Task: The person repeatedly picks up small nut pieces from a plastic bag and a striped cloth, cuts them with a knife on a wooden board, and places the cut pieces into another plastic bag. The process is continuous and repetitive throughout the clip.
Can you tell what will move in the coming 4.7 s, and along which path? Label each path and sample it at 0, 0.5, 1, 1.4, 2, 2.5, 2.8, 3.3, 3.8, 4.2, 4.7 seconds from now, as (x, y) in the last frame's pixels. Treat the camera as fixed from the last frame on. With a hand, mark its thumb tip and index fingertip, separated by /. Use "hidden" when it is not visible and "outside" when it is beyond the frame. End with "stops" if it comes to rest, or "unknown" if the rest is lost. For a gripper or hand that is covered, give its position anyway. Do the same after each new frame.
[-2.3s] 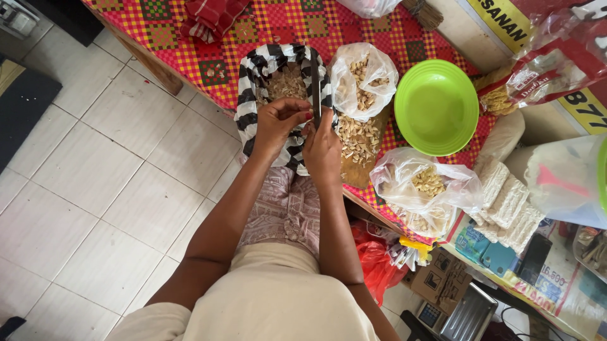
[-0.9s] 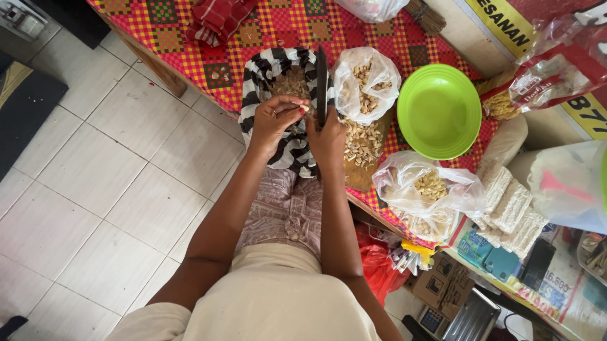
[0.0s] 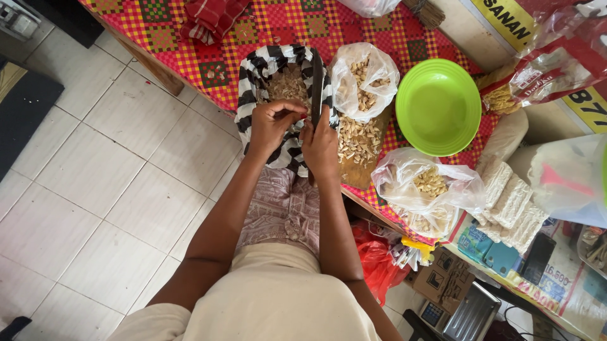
large knife with wooden handle: (316, 108) (321, 109) (315, 109) (319, 104) (348, 141) (457, 199) (438, 178) (398, 169) (383, 146) (351, 129) (336, 119)
small pale clove piece: (308, 114) (310, 110) (304, 112) (297, 113) (327, 145) hidden hidden hidden hidden hidden hidden
small pale clove piece: hidden hidden hidden hidden hidden hidden hidden hidden (370, 138) (341, 124) (326, 117)
left hand: (299, 112)/(303, 108) (299, 111)/(300, 102) (297, 116)/(297, 104) (292, 117)/(292, 104) (318, 146)/(316, 136) (374, 149)/(380, 141) (354, 136)/(363, 136) (365, 125)/(363, 127) (368, 142)/(370, 136) (339, 126)/(337, 123) (319, 117)/(321, 115)
right hand: (311, 121)/(317, 107) (314, 121)/(326, 101) (310, 120)/(313, 113) (311, 113)/(318, 107) (333, 151)/(335, 141) (435, 193)/(440, 188) (414, 176)/(422, 168) (385, 172)/(390, 163) (375, 154)/(384, 141) (343, 137)/(347, 126) (324, 127)/(325, 117)

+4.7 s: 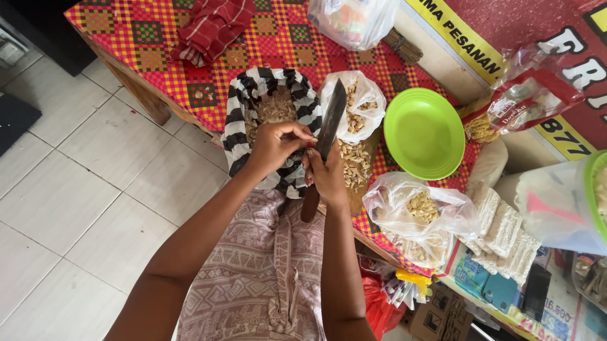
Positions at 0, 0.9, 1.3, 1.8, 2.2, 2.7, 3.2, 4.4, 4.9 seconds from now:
large knife with wooden handle: (324, 142) (325, 126) (306, 124) (307, 128) (308, 127) (307, 125) (319, 123) (299, 127) (302, 123)
small pale clove piece: (314, 141) (293, 125) (296, 125) (298, 128) (298, 128) (296, 128) (285, 112) (290, 126) (292, 119)
left hand: (307, 141)/(308, 139) (286, 131)/(289, 120) (290, 129)/(292, 120) (292, 129)/(294, 123) (291, 129)/(295, 122) (292, 129)/(295, 120) (280, 115)/(286, 107) (285, 125)/(288, 118) (285, 119)/(288, 114)
right hand: (312, 150)/(313, 141) (317, 132)/(318, 124) (303, 136)/(303, 127) (302, 138)/(314, 123) (301, 136)/(307, 121) (299, 135)/(301, 122) (309, 130)/(308, 122) (294, 137)/(297, 125) (300, 134)/(301, 120)

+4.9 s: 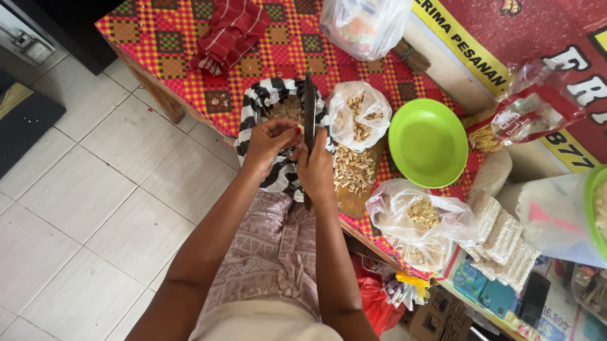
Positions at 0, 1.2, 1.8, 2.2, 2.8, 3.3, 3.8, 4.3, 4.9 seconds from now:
large knife with wooden handle: (309, 134) (322, 134) (308, 135) (308, 136) (306, 135) (310, 138) (306, 133) (302, 133) (301, 136)
right hand: (307, 144)/(309, 132) (317, 143)/(322, 135) (303, 148)/(311, 134) (304, 149)/(309, 135) (303, 148)/(308, 134) (307, 151)/(314, 137) (306, 149)/(314, 131) (305, 146)/(310, 127) (299, 154)/(306, 133)

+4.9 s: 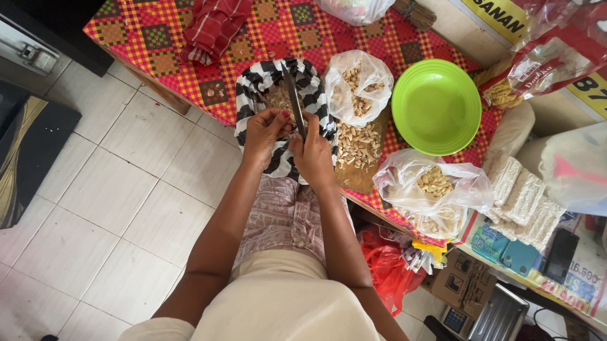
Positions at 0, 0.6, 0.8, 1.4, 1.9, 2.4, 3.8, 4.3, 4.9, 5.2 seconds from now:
large knife with wooden handle: (300, 119) (302, 121) (301, 120) (309, 120) (312, 119) (324, 127) (417, 168) (398, 152) (329, 116) (330, 115)
small pale clove piece: (289, 117) (290, 118) (292, 117) (299, 121) (301, 117) (309, 135) hidden hidden hidden hidden
small pale clove piece: hidden hidden hidden hidden hidden hidden hidden (366, 143) (320, 117) (320, 115)
left hand: (284, 112)/(289, 114) (288, 111)/(289, 117) (289, 110)/(290, 115) (293, 115)/(297, 111) (297, 121)/(299, 110) (302, 136)/(304, 120) (366, 155)/(368, 152) (361, 146)/(362, 140) (315, 121)/(314, 114) (315, 120)/(314, 115)
right hand: (300, 137)/(304, 115) (299, 135)/(303, 119) (300, 138)/(304, 119) (305, 135)/(311, 119) (308, 130)/(316, 115) (315, 140)/(323, 133) (405, 177)/(411, 172) (394, 163)/(394, 149) (323, 130)/(331, 119) (322, 125)/(341, 106)

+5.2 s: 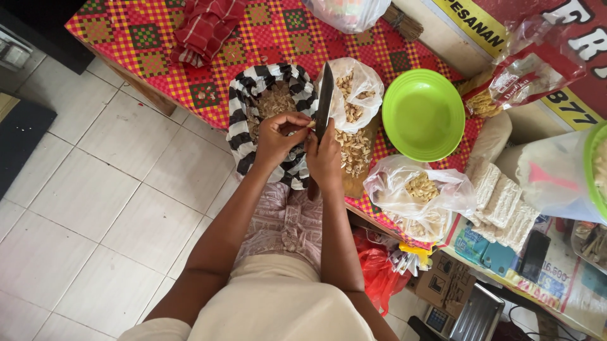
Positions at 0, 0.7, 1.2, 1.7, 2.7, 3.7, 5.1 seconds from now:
large knife with wooden handle: (322, 123) (315, 122) (322, 122) (316, 125) (316, 132) (433, 178) (323, 124)
small pale clove piece: (312, 123) (309, 122) (294, 115) (299, 118) (294, 128) hidden hidden
left hand: (307, 128)/(306, 124) (305, 127)/(307, 117) (289, 116)/(291, 109) (294, 122)/(295, 114) (289, 127)/(288, 121) (343, 159)/(354, 156) (310, 126)/(308, 116)
right hand: (314, 133)/(332, 115) (311, 135)/(317, 124) (317, 132)/(322, 122) (309, 134)/(309, 131) (306, 138)/(313, 127) (415, 180)/(424, 173) (321, 134)/(323, 123)

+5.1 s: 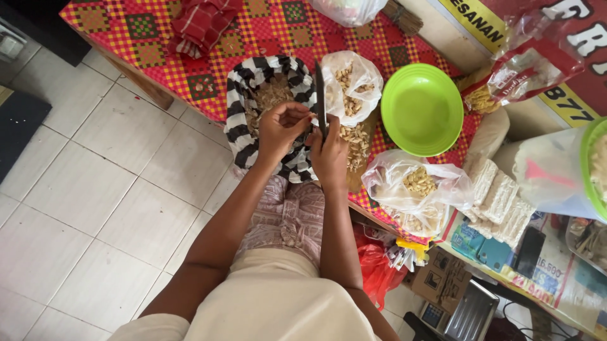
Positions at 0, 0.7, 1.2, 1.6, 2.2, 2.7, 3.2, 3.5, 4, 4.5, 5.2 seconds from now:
large knife with wooden handle: (322, 117) (313, 117) (320, 118) (318, 116) (319, 115) (315, 114) (308, 116) (310, 116) (311, 121) (308, 120) (301, 125)
small pale clove piece: (314, 118) (305, 118) (310, 120) (311, 118) (307, 118) (297, 111) (301, 114) (304, 117) (300, 120) (301, 118) (285, 120)
left hand: (308, 119)/(306, 110) (304, 119)/(296, 116) (307, 121)/(304, 114) (306, 123)/(309, 113) (302, 122)/(305, 111) (292, 114)/(294, 104) (297, 119)/(297, 111) (299, 119)/(299, 112) (296, 122)/(300, 114) (296, 122)/(296, 114) (281, 118)/(280, 119)
right hand: (319, 128)/(321, 117) (309, 128)/(313, 120) (312, 127)/(314, 117) (314, 127)/(317, 118) (313, 126)/(319, 110) (306, 121)/(310, 122) (305, 125)/(309, 117) (304, 128)/(311, 120) (302, 131)/(305, 117) (304, 131)/(307, 120) (292, 128)/(306, 112)

